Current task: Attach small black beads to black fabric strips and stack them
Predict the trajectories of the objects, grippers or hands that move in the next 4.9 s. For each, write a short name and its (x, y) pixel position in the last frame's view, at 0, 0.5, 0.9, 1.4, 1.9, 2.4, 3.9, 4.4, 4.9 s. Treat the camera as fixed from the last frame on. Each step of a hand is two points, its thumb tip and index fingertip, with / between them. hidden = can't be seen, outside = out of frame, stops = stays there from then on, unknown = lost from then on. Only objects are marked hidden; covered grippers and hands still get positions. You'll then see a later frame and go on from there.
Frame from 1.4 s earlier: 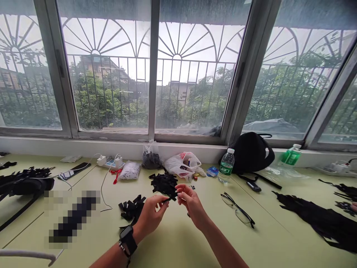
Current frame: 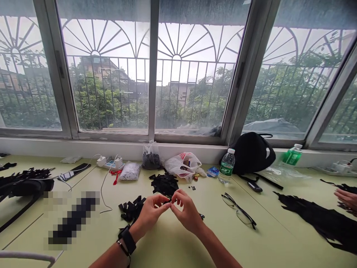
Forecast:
short black fabric strip: (168, 203) (168, 202) (169, 203) (168, 207) (168, 210) hidden hidden hidden hidden
left hand: (172, 203)/(171, 204) (171, 205)/(171, 206) (171, 204)/(172, 210) (167, 210)/(168, 217) (167, 212)/(167, 220) (166, 216)/(161, 221) (161, 200)/(158, 211) (156, 201)/(157, 201) (152, 208)/(156, 206)
right hand: (171, 205)/(173, 206) (173, 206)/(172, 212) (173, 207)/(174, 213) (172, 210)/(172, 215) (172, 211)/(172, 216) (168, 214)/(170, 218) (172, 204)/(172, 208) (194, 206)/(195, 209) (195, 210)/(194, 210)

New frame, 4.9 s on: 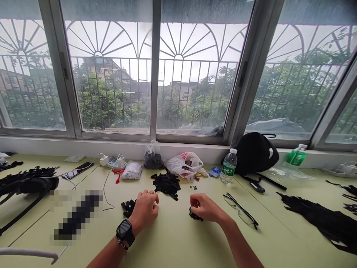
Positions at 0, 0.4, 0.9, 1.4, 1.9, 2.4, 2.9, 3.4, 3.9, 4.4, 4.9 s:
short black fabric strip: hidden hidden hidden hidden hidden (176, 198) (171, 195) (167, 198) (167, 205) (167, 205) (167, 208)
pile of beaded black fabric strips: (131, 209) (134, 209) (140, 209) (146, 214) (145, 215) (138, 212) stops
left hand: (153, 207)/(158, 205) (153, 202)/(150, 199) (153, 212)/(150, 197) (153, 227)/(159, 204) (150, 224)/(154, 212) (173, 219)/(177, 225) (172, 210)/(177, 208) (170, 199)/(172, 203) (169, 206)/(171, 212) (168, 207)/(170, 212) (167, 209)/(169, 215)
right hand: (196, 209)/(196, 209) (194, 210)/(192, 209) (194, 207)/(188, 205) (189, 221)/(182, 213) (189, 218)/(185, 215) (173, 199)/(172, 202) (174, 197)/(171, 198) (172, 198)/(173, 198) (172, 207)/(172, 210) (171, 209)/(171, 212) (171, 211)/(171, 214)

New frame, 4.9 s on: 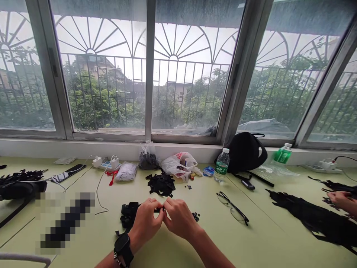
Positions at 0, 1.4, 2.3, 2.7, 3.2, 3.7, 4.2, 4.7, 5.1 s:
short black fabric strip: (162, 208) (159, 211) (157, 212) (156, 210) (156, 201) (155, 201) (156, 203) (148, 202) hidden
left hand: (161, 210)/(164, 216) (163, 212)/(163, 220) (164, 211)/(163, 219) (163, 211)/(164, 218) (160, 197)/(158, 208) (162, 198)/(160, 208) (162, 199)/(162, 207) (151, 198)/(149, 203) (143, 208)/(152, 205)
right hand: (166, 212)/(166, 214) (167, 214)/(166, 216) (163, 214)/(164, 216) (164, 211)/(166, 216) (164, 200)/(164, 207) (161, 201)/(163, 207) (163, 201)/(162, 204) (171, 206)/(171, 207) (183, 206)/(182, 206)

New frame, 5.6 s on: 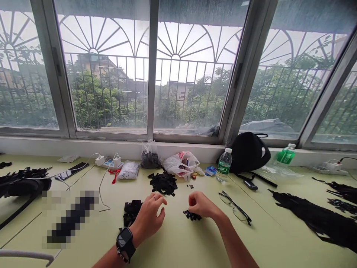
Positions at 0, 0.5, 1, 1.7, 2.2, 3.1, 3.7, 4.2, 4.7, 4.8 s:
short black fabric strip: hidden hidden hidden hidden hidden (163, 197) (167, 198) (164, 199) (163, 208) (162, 209)
left hand: (160, 210)/(168, 209) (166, 214)/(172, 217) (166, 214)/(172, 215) (165, 212)/(171, 210) (165, 211)/(170, 208) (165, 202)/(166, 190) (168, 200)/(169, 203) (166, 202)/(168, 205) (164, 209)/(166, 215) (165, 210)/(165, 217)
right hand: (193, 211)/(193, 210) (178, 203)/(175, 199) (175, 203)/(173, 205) (175, 200)/(172, 197) (175, 198)/(171, 191) (171, 202)/(167, 203) (173, 199)/(170, 201) (170, 204)/(169, 207) (168, 209)/(167, 213) (167, 210)/(167, 214)

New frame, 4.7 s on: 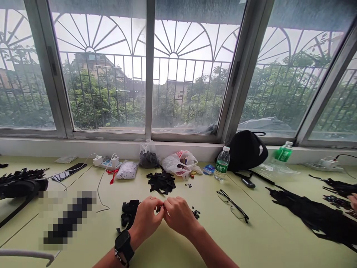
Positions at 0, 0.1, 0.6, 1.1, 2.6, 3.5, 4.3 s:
left hand: (162, 208)/(164, 214) (162, 209)/(163, 216) (163, 209)/(163, 216) (162, 210)/(165, 216) (155, 196)/(152, 205) (163, 214)/(165, 216) (165, 213)/(168, 215)
right hand: (166, 208)/(165, 212) (165, 209)/(165, 213) (160, 210)/(165, 213) (163, 208)/(166, 213) (171, 199)/(171, 201) (187, 204)/(186, 206) (170, 206)/(165, 200)

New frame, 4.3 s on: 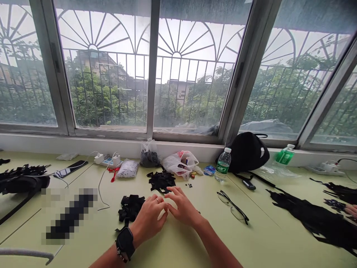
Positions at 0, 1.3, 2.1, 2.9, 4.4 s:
short black fabric strip: hidden (166, 194) (161, 205) hidden (160, 194)
left hand: (165, 213)/(168, 214) (164, 199)/(166, 199) (162, 206)/(164, 212) (163, 207)/(164, 215) (165, 198)/(166, 206)
right hand: (170, 206)/(165, 200) (172, 191)/(172, 191) (166, 207)/(167, 211) (162, 209)/(164, 212) (164, 199)/(164, 203)

